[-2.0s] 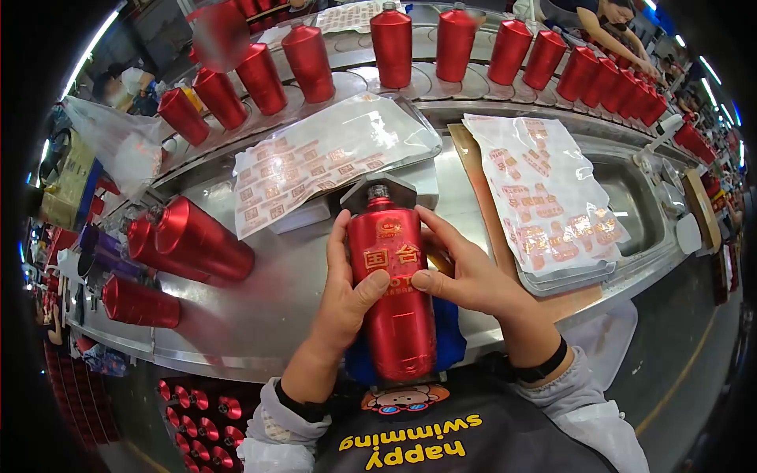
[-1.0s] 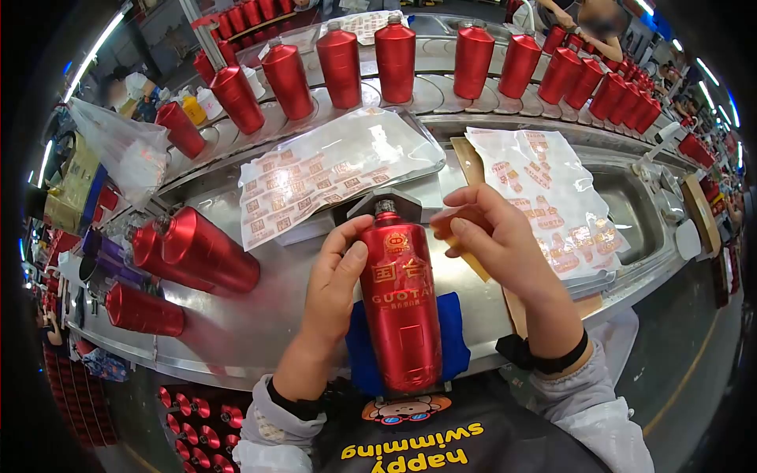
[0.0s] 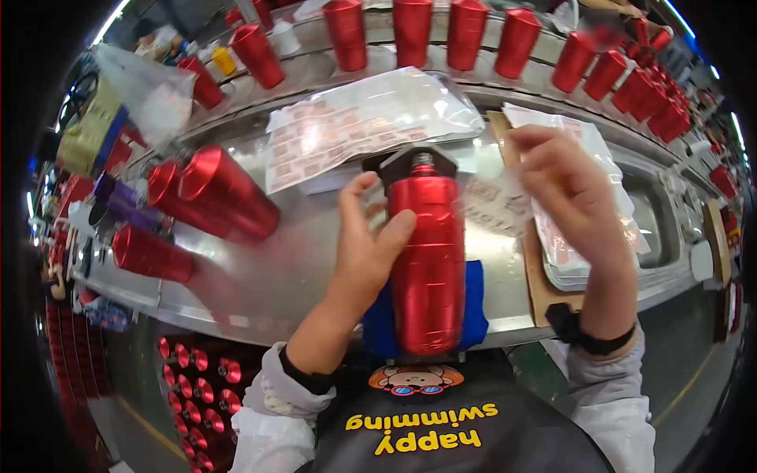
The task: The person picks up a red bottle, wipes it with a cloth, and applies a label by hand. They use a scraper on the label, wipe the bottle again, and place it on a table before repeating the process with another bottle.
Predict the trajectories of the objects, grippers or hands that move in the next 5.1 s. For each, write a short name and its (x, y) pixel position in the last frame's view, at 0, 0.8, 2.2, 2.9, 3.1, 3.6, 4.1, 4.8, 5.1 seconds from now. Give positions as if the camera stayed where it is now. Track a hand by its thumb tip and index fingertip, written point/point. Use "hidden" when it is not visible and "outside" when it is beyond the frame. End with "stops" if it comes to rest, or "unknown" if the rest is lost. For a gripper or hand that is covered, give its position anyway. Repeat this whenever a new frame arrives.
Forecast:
red bottle: (425, 254) (177, 266) (170, 268) stops
red bottle: hidden (518, 44) (426, 29) (424, 184) (410, 272) (304, 259) (215, 251) (198, 260) (198, 260)
red bottle: (229, 193) (229, 193) (230, 190) (224, 192) (224, 192) (224, 192) (224, 192) (224, 191) (207, 191)
left hand: (406, 213)/(372, 179) (177, 260)/(132, 254) (190, 160)/(182, 145) (367, 130)/(431, 106) (382, 207)/(431, 212) (276, 244)/(254, 199) (225, 253)/(158, 252) (273, 283)/(228, 268) (282, 266)/(263, 241)
right hand: (525, 178)/(527, 168) (576, 165)/(579, 167) outside (444, 23)/(424, 36) (449, 155)/(432, 151) (468, 194)/(457, 171) (201, 168)/(185, 154) (197, 175)/(190, 157) (279, 128)/(276, 115)

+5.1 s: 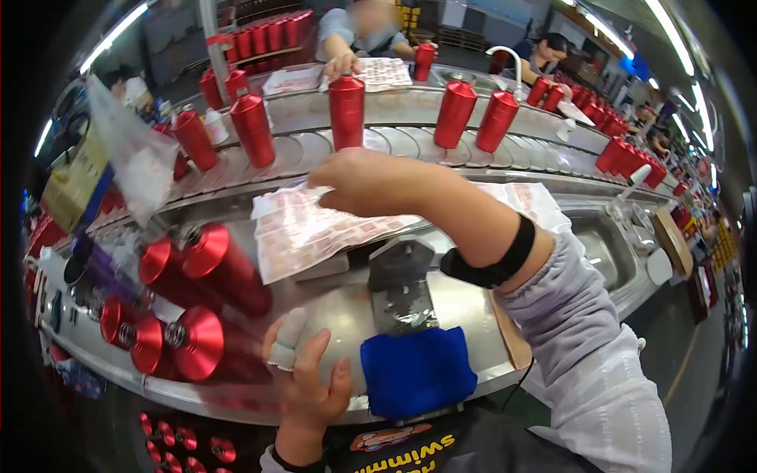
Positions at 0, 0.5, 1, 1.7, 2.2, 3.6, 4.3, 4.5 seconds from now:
red bottle: (151, 346) (151, 346) (151, 346) (151, 346) (151, 346) (169, 343) (143, 327) (143, 327)
red bottle: (213, 346) (213, 346) (213, 346) (213, 346) (213, 346) (205, 356) (183, 351) (171, 329)
red bottle: (497, 121) (510, 129) (499, 177) (415, 396) (166, 449) (100, 330) stops
red bottle: (227, 267) (227, 267) (227, 267) (227, 267) (227, 267) (227, 267) (227, 267) (200, 260)
left hand: (343, 358)/(325, 334) (332, 341)/(324, 320) (320, 332)/(304, 305) (398, 324)/(433, 310) (127, 466)/(117, 413) (127, 323)/(126, 321) (128, 339)/(104, 322) (189, 320)/(143, 290)
right hand: (324, 206)/(316, 190) (499, 96)/(499, 91) (521, 98)/(529, 96) (438, 271)/(425, 273) (465, 277)/(447, 259) (178, 341)/(177, 326) (180, 267)/(165, 249) (165, 238)/(168, 220)

